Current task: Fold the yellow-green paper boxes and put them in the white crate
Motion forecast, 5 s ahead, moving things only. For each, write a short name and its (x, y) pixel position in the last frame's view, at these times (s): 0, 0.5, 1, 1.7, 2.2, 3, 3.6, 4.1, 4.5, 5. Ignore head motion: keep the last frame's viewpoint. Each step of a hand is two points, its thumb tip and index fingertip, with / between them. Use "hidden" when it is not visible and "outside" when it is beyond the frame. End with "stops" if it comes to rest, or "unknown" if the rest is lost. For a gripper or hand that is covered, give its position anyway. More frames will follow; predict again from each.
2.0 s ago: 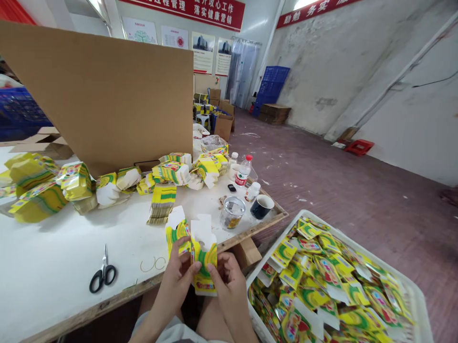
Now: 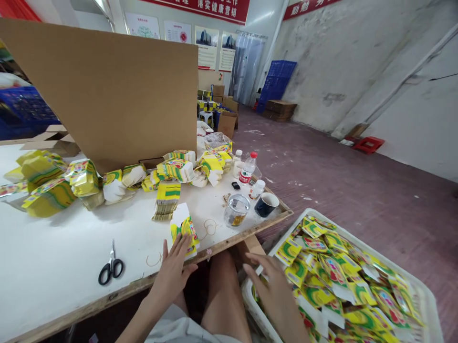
yellow-green paper box: (185, 232) (194, 237) (203, 250) (217, 285) (217, 281) (219, 286) (241, 305) hidden hidden hidden
yellow-green paper box: hidden hidden hidden hidden hidden hidden hidden (189, 234) (187, 233) (195, 249)
left hand: (191, 260)/(194, 235) (182, 248)/(181, 232) (199, 252)/(205, 243) (213, 277)/(212, 253) (216, 273)/(219, 250) (219, 275)/(221, 249) (243, 286)/(240, 261) (201, 257)/(199, 236) (179, 240)/(175, 224) (187, 244)/(195, 242)
right hand: (245, 261)/(244, 254) (204, 238)/(203, 239) unknown

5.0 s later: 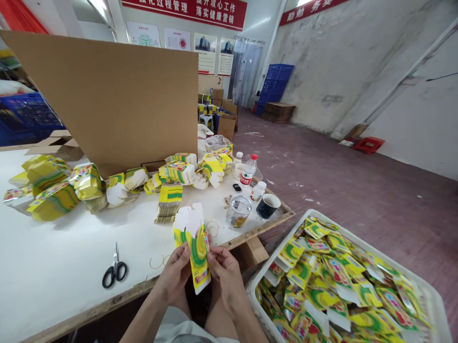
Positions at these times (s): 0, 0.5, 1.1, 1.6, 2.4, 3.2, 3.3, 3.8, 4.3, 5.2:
yellow-green paper box: (198, 252) (210, 255) (225, 273) (224, 266) (235, 278) hidden hidden hidden hidden hidden
yellow-green paper box: hidden hidden hidden hidden hidden (195, 238) (198, 247) (205, 262) (223, 269) (225, 282)
stack of flat yellow-green boxes: (182, 233) (182, 233) (182, 233) (182, 233) (182, 233) (177, 241) (182, 241) (185, 236) stops
left hand: (191, 246)/(199, 244) (208, 251)/(198, 230) (222, 264)/(220, 236) (224, 259)/(224, 241) (236, 272)/(238, 248) (181, 242)/(178, 224) (181, 241)/(182, 226) (200, 254)/(207, 246) (217, 265)/(212, 239) (222, 274)/(224, 249)
right hand: (208, 253)/(207, 249) (215, 257)/(217, 251) (239, 244)/(235, 232) (228, 254)/(228, 240) (246, 256)/(238, 252) (206, 237)/(206, 241) (208, 242)/(208, 242) (213, 262)/(212, 257) (228, 269)/(231, 245) (233, 265)/(230, 248)

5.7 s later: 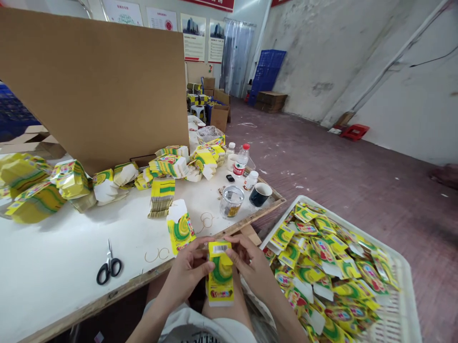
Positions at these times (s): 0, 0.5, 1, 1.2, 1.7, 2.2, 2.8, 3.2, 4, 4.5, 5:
yellow-green paper box: hidden (183, 229) (195, 236) (198, 243) (210, 243) (217, 275) (218, 265) (220, 271) hidden hidden hidden
yellow-green paper box: hidden hidden hidden hidden hidden hidden hidden hidden (181, 230) (191, 229) (198, 250)
left hand: (218, 263)/(218, 237) (189, 244)/(189, 228) (180, 231)/(184, 222) (191, 235)/(198, 233) (206, 239)/(199, 223) (215, 271)/(213, 247) (216, 258)/(213, 239) (218, 262)/(217, 238) (188, 248)/(187, 229) (184, 242)/(180, 225) (192, 243)/(197, 235)
right hand: (223, 247)/(222, 241) (226, 243)/(226, 241) (205, 236)/(207, 233) (208, 244)/(208, 240) (215, 247)/(216, 245) (226, 248)/(220, 252) (238, 239)/(234, 228) (224, 254)/(220, 238) (246, 249)/(244, 241) (201, 231)/(200, 233) (203, 247)/(203, 243)

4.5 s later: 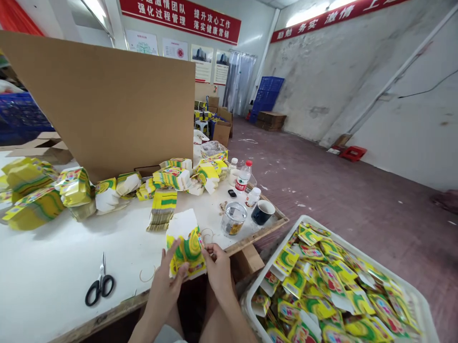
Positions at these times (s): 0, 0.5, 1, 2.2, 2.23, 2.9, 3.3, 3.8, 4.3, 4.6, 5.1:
yellow-green paper box: (192, 246) (199, 270) (211, 273) (220, 295) (220, 295) (235, 308) hidden hidden hidden hidden hidden
yellow-green paper box: hidden hidden hidden hidden hidden hidden (183, 246) (191, 251) (198, 268) (205, 267) (214, 300)
left hand: (184, 260)/(181, 240) (195, 262)/(199, 253) (204, 270)/(196, 242) (216, 287)/(217, 254) (216, 287)/(216, 254) (231, 298)/(233, 268) (191, 261)/(190, 241) (179, 250)/(178, 237) (197, 258)/(200, 250) (203, 264)/(192, 243) (212, 293)/(209, 270)
right hand: (202, 248)/(201, 251) (206, 267)/(205, 263) (216, 271)/(220, 255) (223, 279)/(222, 257) (223, 278)/(223, 258) (240, 277)/(237, 271) (228, 261)/(226, 258) (202, 247)/(201, 247) (203, 271)/(204, 265) (211, 268)/(212, 265) (226, 277)/(220, 262)

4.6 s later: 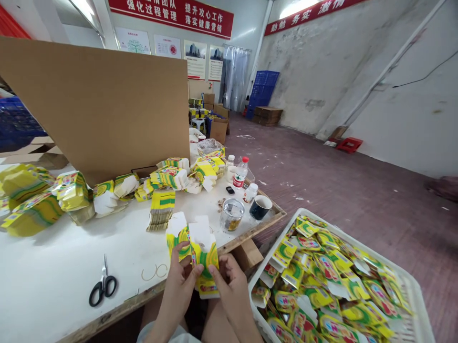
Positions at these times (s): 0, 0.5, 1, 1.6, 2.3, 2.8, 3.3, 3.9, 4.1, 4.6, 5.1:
yellow-green paper box: (205, 264) (214, 294) (217, 283) (215, 287) (254, 300) (289, 312) stops
yellow-green paper box: hidden hidden hidden hidden (181, 243) (188, 246) (192, 250) (199, 268) (206, 270) (217, 299) (216, 292)
stack of flat yellow-green boxes: (177, 239) (177, 239) (177, 239) (177, 239) (178, 245) (174, 250) (174, 241) (179, 243) stops
left hand: (201, 261)/(191, 241) (210, 288)/(208, 267) (213, 278)/(213, 254) (215, 282)/(217, 255) (191, 262)/(187, 242) (183, 258)/(179, 240) (177, 252)/(176, 239) (199, 265)/(202, 250) (202, 263)/(196, 244) (211, 290)/(212, 263) (212, 284)/(217, 259)
right hand: (210, 264)/(211, 262) (224, 272)/(218, 258) (231, 260)/(228, 249) (219, 273)/(215, 254) (255, 267)/(253, 260) (200, 246)/(198, 247) (203, 254)/(199, 256) (205, 270)/(204, 266) (210, 268)/(210, 274) (224, 270)/(219, 281) (222, 278)/(219, 259)

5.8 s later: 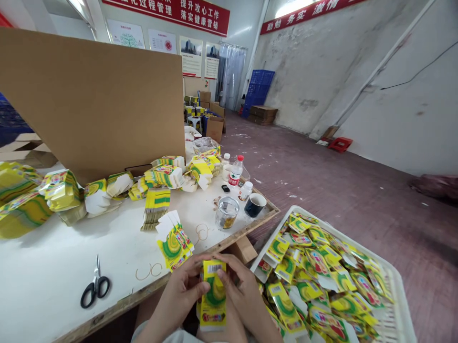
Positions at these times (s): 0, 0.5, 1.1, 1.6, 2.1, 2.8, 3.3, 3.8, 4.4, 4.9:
yellow-green paper box: (213, 293) (247, 296) (272, 312) (299, 331) stops
yellow-green paper box: hidden hidden (179, 245) (182, 250) (195, 252) (194, 266) (207, 272) (213, 290) (212, 288) (216, 294)
left hand: (212, 283)/(214, 258) (218, 278)/(221, 257) (184, 266)/(188, 245) (174, 247)/(175, 240) (173, 243)/(164, 229) (191, 253)/(194, 252) (201, 270)/(201, 244) (206, 282)/(210, 253) (208, 281)/(212, 253) (212, 286)/(214, 255)
right hand: (218, 269)/(212, 256) (248, 271)/(240, 267) (193, 249)/(191, 248) (193, 246)/(191, 253) (207, 248)/(206, 247) (201, 265)/(200, 268) (214, 264)/(214, 242) (228, 260)/(222, 251) (216, 276)/(217, 255) (224, 264)/(221, 262)

